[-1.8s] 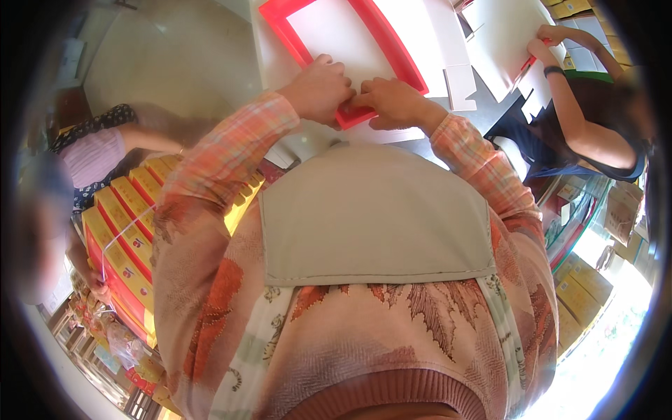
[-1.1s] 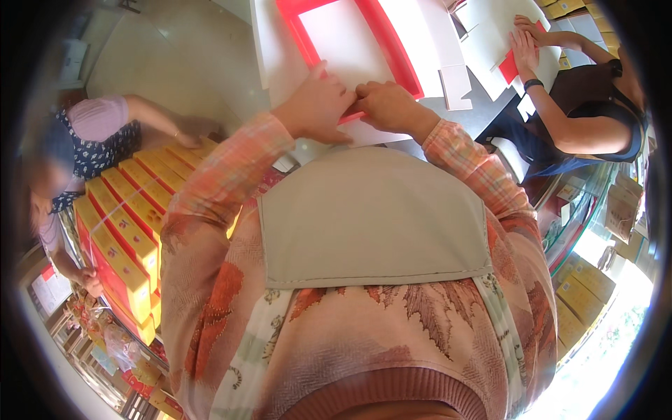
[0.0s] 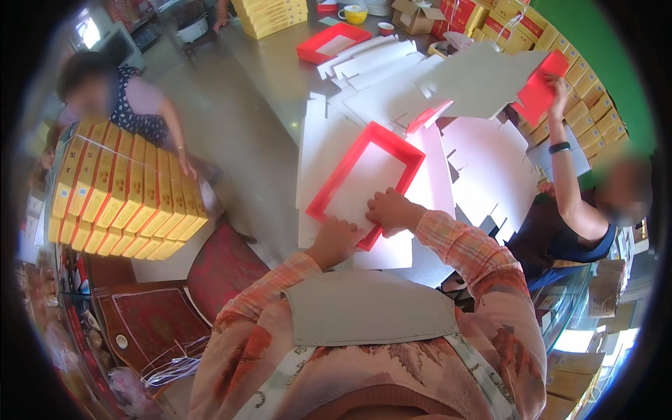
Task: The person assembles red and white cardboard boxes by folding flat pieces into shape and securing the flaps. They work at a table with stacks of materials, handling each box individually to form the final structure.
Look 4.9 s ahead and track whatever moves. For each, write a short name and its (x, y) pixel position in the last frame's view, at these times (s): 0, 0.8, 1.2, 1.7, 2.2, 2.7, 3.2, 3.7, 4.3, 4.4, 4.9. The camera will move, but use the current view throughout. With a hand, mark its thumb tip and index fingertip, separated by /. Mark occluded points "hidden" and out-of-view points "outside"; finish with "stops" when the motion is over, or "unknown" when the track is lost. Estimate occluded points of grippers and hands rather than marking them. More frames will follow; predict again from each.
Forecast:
red and white cardboard tray: (366, 185) (368, 178) (366, 185) (364, 188) (359, 180) (346, 52) (341, 15) (348, 22) hidden hidden hidden
red and white cardboard box blank: (334, 149) (334, 149) (334, 149) (334, 149) (334, 149) (334, 149) (334, 149) (334, 149) (366, 177) (364, 180) (371, 177)
left hand: (359, 249)/(356, 237) (358, 245)/(354, 231) (364, 245)/(358, 231) (357, 241)/(353, 231) (351, 242)/(350, 241) (328, 137)/(326, 127) (332, 51)/(336, 45) (324, 52)/(328, 44) (301, 181)/(300, 172) (297, 182)/(294, 172) (299, 184)/(290, 179)
right hand: (386, 230)/(376, 222) (384, 242)/(372, 236) (392, 242)/(373, 237) (366, 246)/(365, 237) (372, 244)/(364, 240) (373, 229)/(376, 203) unknown

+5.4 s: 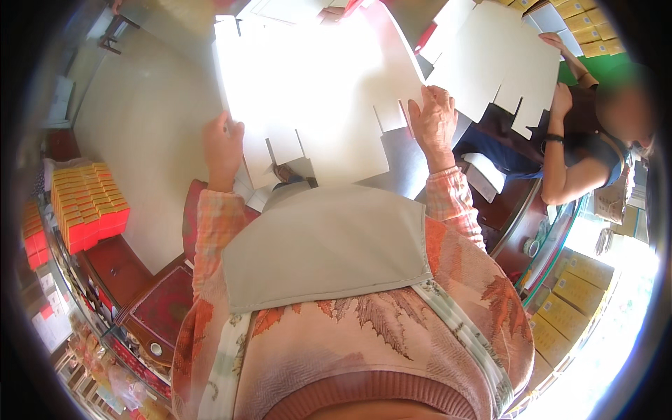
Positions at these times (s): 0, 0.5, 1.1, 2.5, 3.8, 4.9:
red and white cardboard box blank: (320, 89) (323, 86) (328, 88) (339, 115) (329, 96) (331, 92)
left hand: (240, 124)/(228, 114) (249, 118)/(249, 101) (278, 107)/(257, 97) (294, 178)/(306, 160) (308, 145)/(299, 143) (308, 151)/(322, 130)
right hand: (411, 104)/(423, 88) (411, 95)/(402, 91) (384, 89)/(391, 80) (386, 158)/(375, 146) (368, 146)/(371, 139) (366, 137)/(372, 137)

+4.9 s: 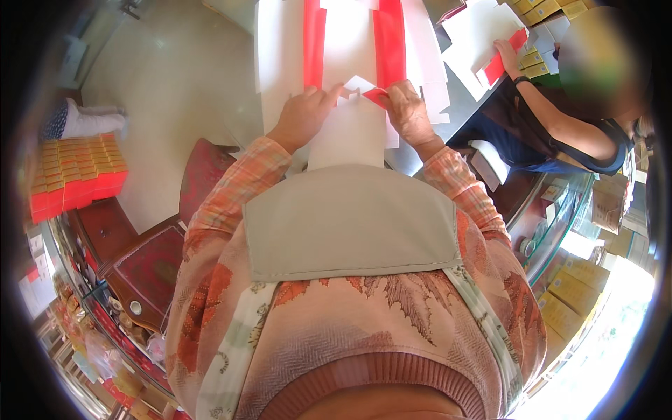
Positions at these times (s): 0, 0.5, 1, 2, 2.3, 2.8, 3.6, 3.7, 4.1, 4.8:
left hand: (323, 106)/(339, 86) (331, 103)/(343, 83) (333, 102)/(332, 97) (321, 121)/(334, 96) (329, 111)/(344, 102) (326, 113)/(342, 107) (321, 118)/(332, 114) (327, 120)/(332, 114) (325, 121)/(347, 118) (314, 122)/(346, 121)
right hand: (381, 99)/(387, 99) (374, 105)/(369, 99) (375, 106)/(365, 99) (373, 110)/(365, 100) (374, 109)/(368, 102) (391, 115)/(384, 107) (385, 123)/(389, 119) (383, 123)/(388, 117) (384, 121)/(384, 114) (386, 131)/(380, 119)

